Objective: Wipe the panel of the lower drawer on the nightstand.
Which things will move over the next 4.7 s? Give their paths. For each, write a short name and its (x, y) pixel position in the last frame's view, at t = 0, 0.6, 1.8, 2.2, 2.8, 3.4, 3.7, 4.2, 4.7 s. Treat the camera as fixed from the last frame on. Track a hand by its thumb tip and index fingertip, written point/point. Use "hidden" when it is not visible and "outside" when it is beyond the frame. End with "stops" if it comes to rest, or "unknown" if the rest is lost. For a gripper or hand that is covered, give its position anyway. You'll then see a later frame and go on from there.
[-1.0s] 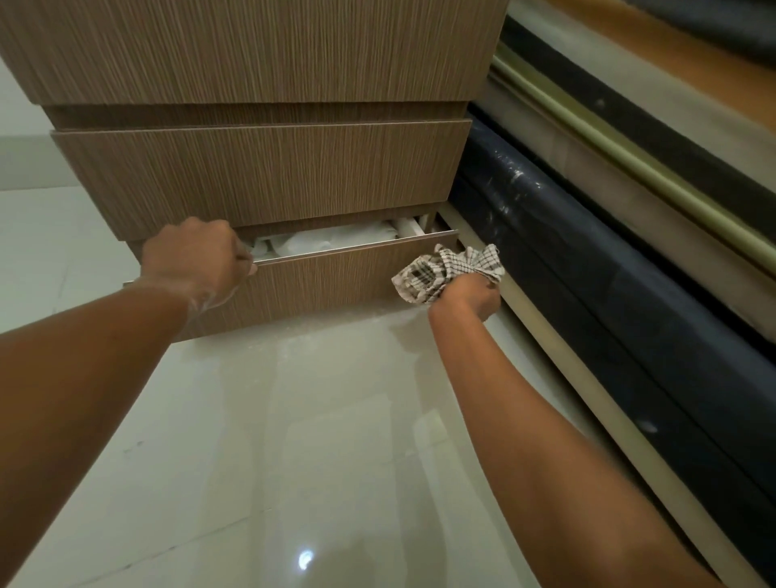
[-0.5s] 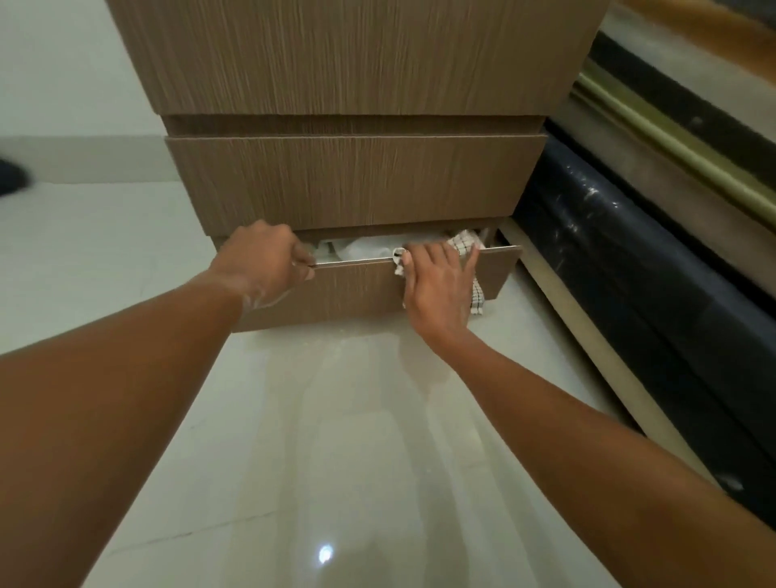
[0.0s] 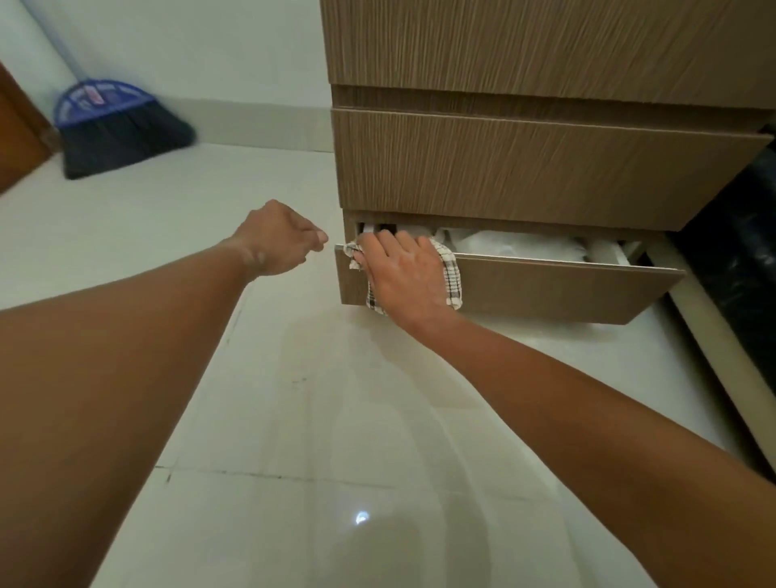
checkered cloth: (439, 267) (391, 282) (464, 276) (482, 247) (418, 235) (488, 276) (450, 276) (616, 282) outside
wood-grain nightstand drawer: (509, 286) (512, 289) (506, 275) (497, 275) (498, 261) (488, 257) stops
left hand: (324, 236)/(326, 241) (359, 241)/(361, 245) (354, 239)/(354, 239) (355, 240)/(343, 238) (335, 222)/(346, 221) (372, 234)/(367, 221) (403, 251)/(421, 226) (415, 246)/(417, 243) (665, 88)/(701, 20)
right hand: (362, 246)/(374, 248) (384, 317)/(349, 304) (490, 251)/(492, 248) (510, 242)/(533, 252) (445, 223)/(434, 223) (513, 293)/(504, 289) (480, 283)/(490, 288) (642, 274)/(643, 270) outside

